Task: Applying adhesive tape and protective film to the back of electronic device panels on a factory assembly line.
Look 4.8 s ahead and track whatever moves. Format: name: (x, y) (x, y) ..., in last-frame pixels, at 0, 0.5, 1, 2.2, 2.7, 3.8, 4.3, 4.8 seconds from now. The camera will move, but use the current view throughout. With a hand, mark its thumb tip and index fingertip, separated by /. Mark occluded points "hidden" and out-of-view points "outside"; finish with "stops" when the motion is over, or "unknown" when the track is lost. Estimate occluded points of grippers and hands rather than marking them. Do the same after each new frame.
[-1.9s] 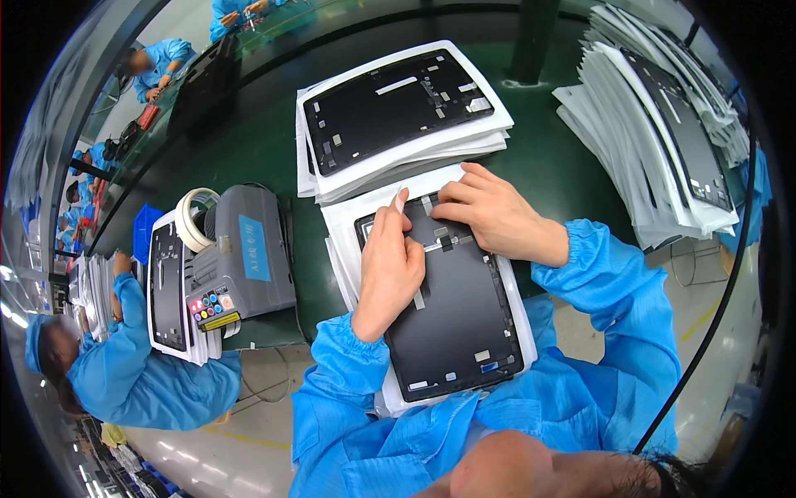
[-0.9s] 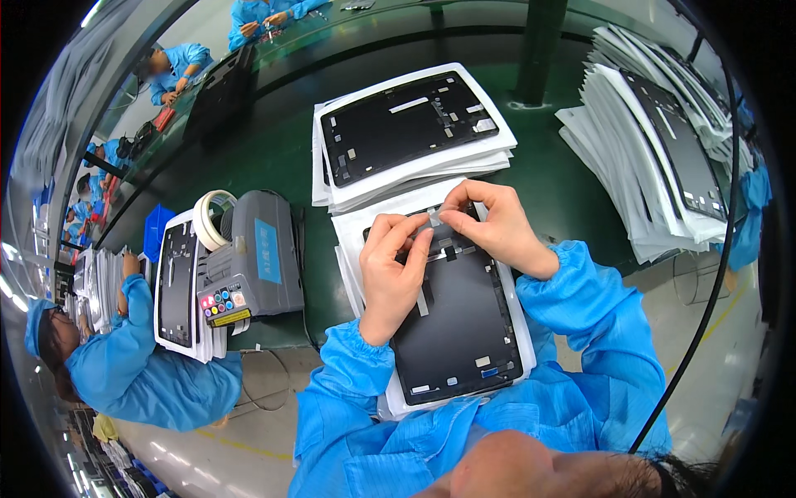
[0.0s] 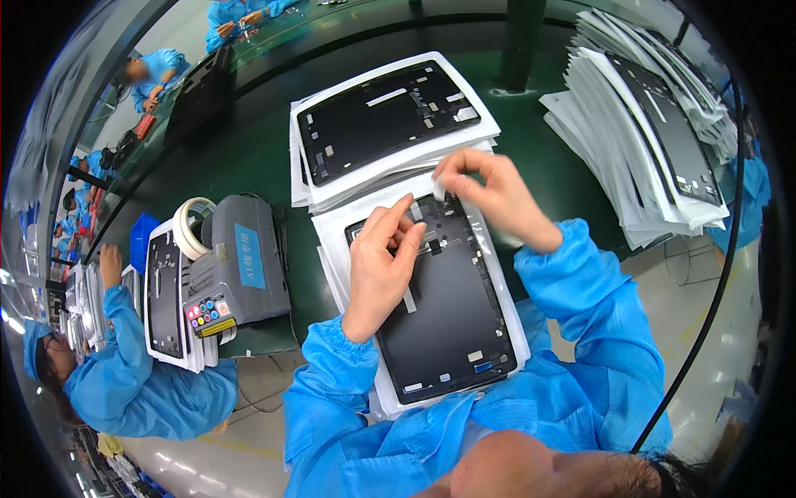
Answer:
black device panel on white foam sheet: (435, 299) (435, 299) (435, 299) (435, 299) (435, 299) (430, 291) (434, 296) (364, 98)
small piece of white tape: (439, 189) (442, 204) (442, 204) hidden (440, 204) (461, 108) stops
left hand: (423, 230)/(422, 210) (445, 249)/(445, 226) (446, 249)/(446, 226) (453, 249)/(444, 213) (415, 241)/(417, 222) (324, 227)/(308, 223) (319, 219)/(312, 190) (287, 134)/(251, 111)
right hand: (445, 183)/(445, 183) (443, 195)/(445, 189) (443, 196)/(443, 190) (459, 204)/(445, 196) (465, 206)/(447, 198) (456, 187)/(443, 174) (421, 197)/(414, 170) (442, 61)/(453, 65)

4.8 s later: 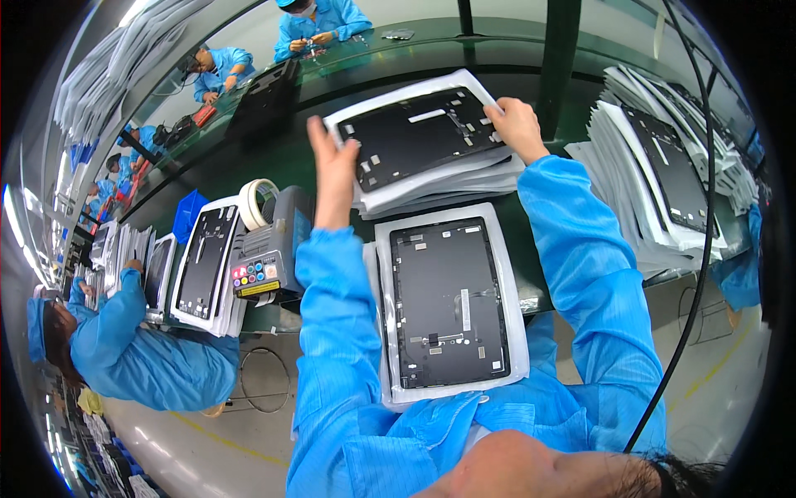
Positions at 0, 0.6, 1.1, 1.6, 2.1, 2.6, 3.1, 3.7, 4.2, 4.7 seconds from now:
black device panel on white foam sheet: (419, 132) (432, 146) stops
narrow strip of white tape: hidden hidden hidden (428, 269) (453, 231) (457, 211) (458, 201) (502, 190) (541, 180) (565, 208)
small piece of white tape: hidden (269, 302) (296, 306) (419, 277) (448, 258) (451, 265) (375, 250) (354, 386) (287, 321) (436, 100)
left hand: (353, 149)/(324, 123) (256, 308)/(291, 319) (301, 308)/(317, 312) (424, 278)/(432, 279) (441, 267)/(444, 254) (440, 271)/(447, 255) (390, 255)/(388, 235) (401, 385)/(353, 363) (343, 324)/(296, 294) (433, 178)/(455, 126)
right hand: (485, 110)/(494, 115) (530, 128)/(531, 121) (532, 140)/(533, 128) (438, 269)/(442, 259) (457, 225)/(462, 225) (459, 205)/(461, 207) (465, 207)/(463, 199) (459, 222)/(446, 184) (526, 244)/(546, 187) (532, 341)/(575, 216)

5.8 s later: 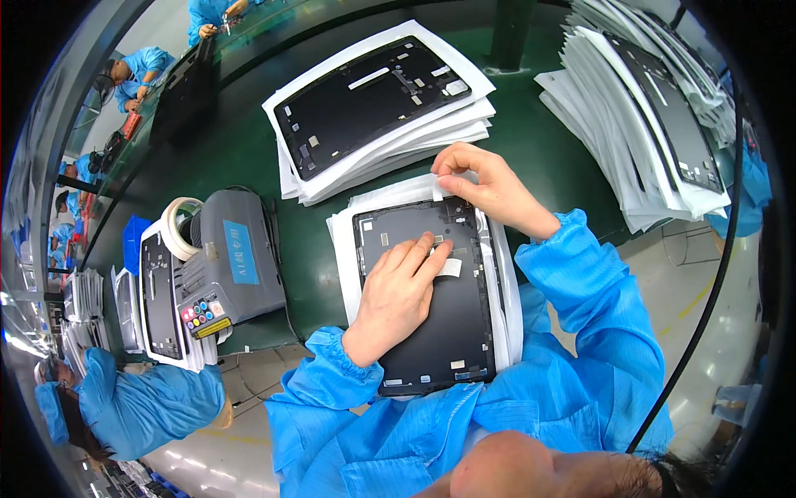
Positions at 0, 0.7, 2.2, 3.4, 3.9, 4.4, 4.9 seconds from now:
narrow strip of white tape: (437, 188) (427, 211) (430, 217) (423, 207) stops
small piece of white tape: (450, 266) (451, 267) (455, 257) (433, 225) (434, 231) (439, 232) (451, 202)
left hand: (422, 276)/(446, 241) (426, 276)/(444, 247) (429, 268)/(441, 245) (428, 244)/(424, 222) (428, 238)/(427, 227) (430, 238)/(430, 237) (450, 248)/(454, 229)
right hand: (442, 184)/(447, 183) (431, 204)/(437, 201) (453, 223)/(432, 208) (443, 229)/(446, 223) (441, 235)/(446, 229) (452, 225)/(456, 218) (456, 196)/(465, 192)

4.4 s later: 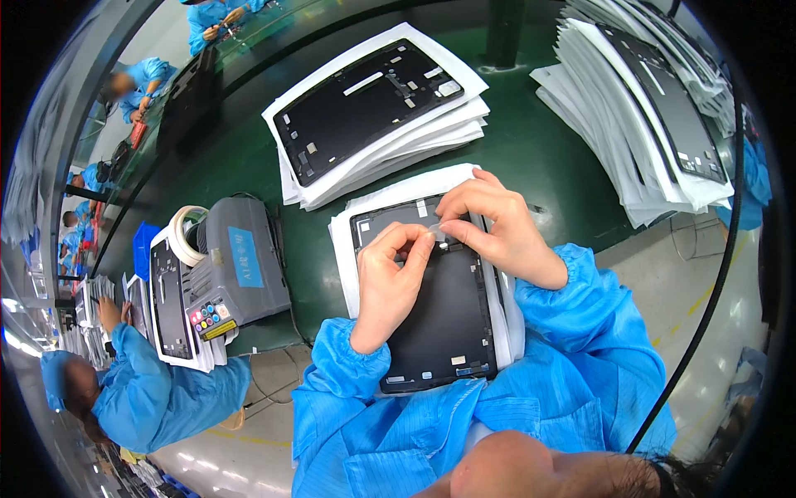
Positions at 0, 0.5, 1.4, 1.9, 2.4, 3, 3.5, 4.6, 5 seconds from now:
small piece of white tape: (437, 232) (450, 202) (449, 206) (449, 206) (445, 206) (448, 205) (446, 198) (447, 114) (446, 83)
left hand: (429, 238)/(429, 237) (450, 247)/(454, 228) (450, 248)/(453, 229) (453, 248)/(451, 215) (454, 248)/(451, 217) (444, 241)/(438, 211) (429, 229)/(426, 203) (332, 230)/(340, 231) (338, 222)/(336, 219)
right hand: (449, 224)/(453, 218) (455, 195)/(463, 192) (453, 200)/(461, 196) (454, 201)/(462, 197) (452, 202)/(461, 200) (466, 214)/(453, 201) (470, 211)/(444, 200) (436, 199)/(432, 181) (434, 192)/(428, 185)

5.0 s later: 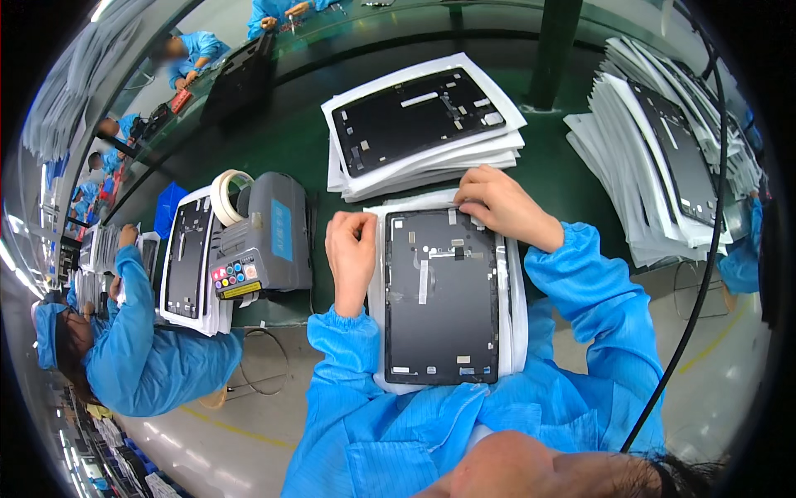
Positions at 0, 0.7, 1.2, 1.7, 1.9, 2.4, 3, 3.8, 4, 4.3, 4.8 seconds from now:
black device panel on white foam sheet: (440, 295) (434, 196) (405, 109) (418, 110) stops
black device panel on white foam sheet: hidden (451, 284) (451, 284) (451, 284) (451, 284) (451, 284) (453, 286) (470, 298) (459, 289) (457, 283) (465, 285)
small piece of white tape: hidden hidden hidden (253, 297) (256, 296) (300, 299) (376, 286) (454, 437) (382, 362) (378, 257) (422, 258)
left hand: (371, 219)/(369, 216) (269, 264)/(305, 202) (358, 161)/(328, 133) (241, 304)/(273, 315) (244, 297)/(271, 303) (306, 301)/(324, 298) (373, 286)/(383, 280) (458, 438)/(468, 435) (391, 361)/(406, 349) (383, 260)/(396, 253) (424, 266)/(432, 261)
right hand: (464, 207)/(460, 201) (511, 97)/(505, 102) (489, 96)/(497, 92) (523, 100)/(524, 90) (519, 105)/(520, 94) (521, 112)/(522, 92) (509, 245)/(519, 199) (431, 322)/(426, 305) (428, 329)/(403, 333) (484, 233)/(478, 196) (491, 233)/(498, 198)

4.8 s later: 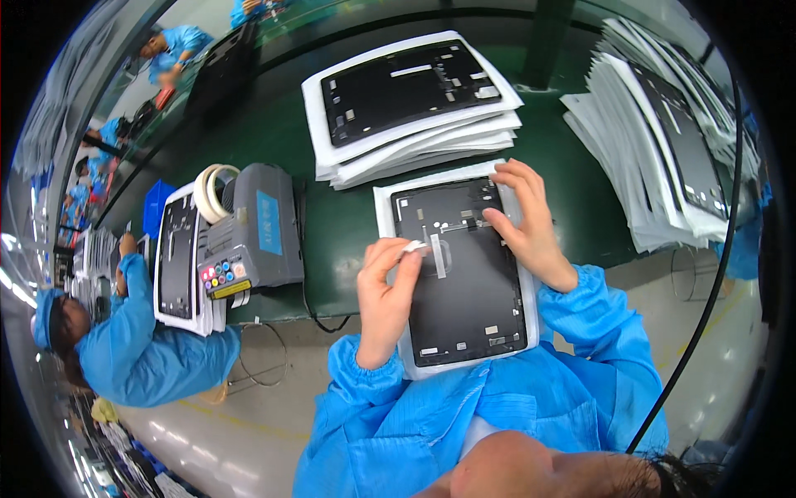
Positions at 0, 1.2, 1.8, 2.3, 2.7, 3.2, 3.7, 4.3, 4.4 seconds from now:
small piece of white tape: (414, 247) (456, 225) (458, 215) (462, 201) (423, 178) (426, 182) (434, 195) (460, 201) (459, 201)
left hand: (417, 255)/(425, 249) (448, 236)/(449, 221) (454, 228)/(452, 205) (458, 221)/(451, 194) (440, 213)/(424, 181) (438, 218)/(424, 181) (449, 218)/(453, 198) (456, 218)/(454, 195) (457, 217)/(455, 195)
right hand: (485, 217)/(492, 181) (458, 190)/(463, 187) (457, 192)/(461, 190) (469, 188)/(463, 184) (482, 206)/(461, 192) (473, 207)/(454, 190) (485, 210)/(470, 191) (471, 200)/(468, 194) (469, 202)/(466, 195)

